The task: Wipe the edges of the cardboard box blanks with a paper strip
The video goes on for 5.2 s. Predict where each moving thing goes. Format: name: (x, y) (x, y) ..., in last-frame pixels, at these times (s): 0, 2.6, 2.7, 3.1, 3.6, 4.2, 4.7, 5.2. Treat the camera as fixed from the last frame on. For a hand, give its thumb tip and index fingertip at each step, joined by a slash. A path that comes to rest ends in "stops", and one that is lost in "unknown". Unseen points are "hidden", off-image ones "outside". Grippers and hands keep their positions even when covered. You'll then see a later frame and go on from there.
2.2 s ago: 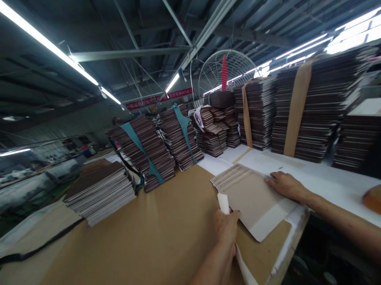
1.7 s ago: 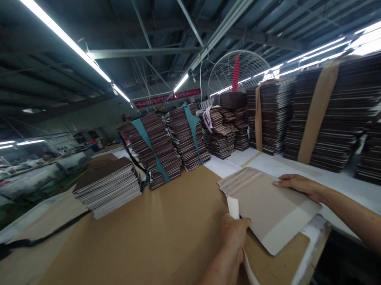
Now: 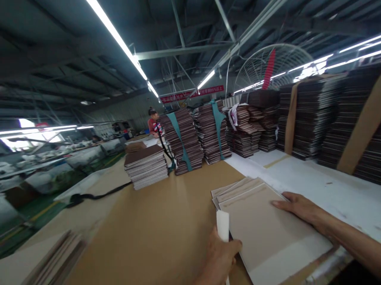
bundle of white paper strips: (223, 227) outside outside outside outside outside outside outside
fanned stack of cardboard blanks: (267, 228) (238, 250) stops
left hand: (237, 244)/(231, 233) outside outside outside outside outside outside outside

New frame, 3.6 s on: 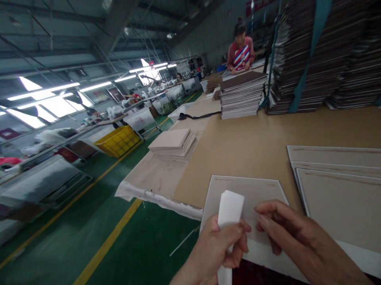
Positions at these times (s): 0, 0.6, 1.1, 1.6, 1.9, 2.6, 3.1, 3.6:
bundle of white paper strips: (229, 215) (248, 215) (242, 206) (248, 208) (260, 213) (257, 210) (256, 208) (236, 198)
single white paper strip: hidden hidden hidden hidden hidden hidden (268, 207) (260, 207)
left hand: (246, 225)/(247, 230) (260, 222)/(268, 231) (249, 201)/(257, 217) (256, 208)/(262, 221) (267, 215)/(274, 246) (266, 211)/(273, 225) (270, 214)/(274, 225) (251, 204)/(249, 212)
right hand: (257, 215)/(253, 222) (262, 206)/(266, 225) (293, 228)/(281, 226) (285, 208)/(285, 230) (271, 201)/(277, 224) (274, 199)/(269, 207) (275, 201)/(273, 218) (274, 201)/(268, 195)

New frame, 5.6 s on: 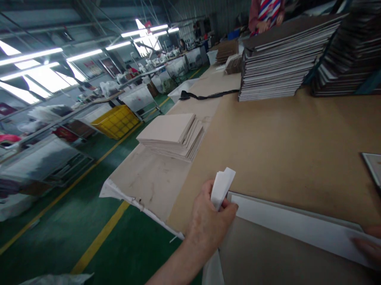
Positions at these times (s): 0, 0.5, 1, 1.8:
beige cardboard box blank: (286, 257) (280, 248) (283, 248) (284, 242)
single white paper strip: (292, 224) (286, 218) (282, 217) (279, 214)
left hand: (233, 204)/(224, 194) (232, 203)/(223, 193) (233, 198)/(224, 195) (231, 195)/(222, 198)

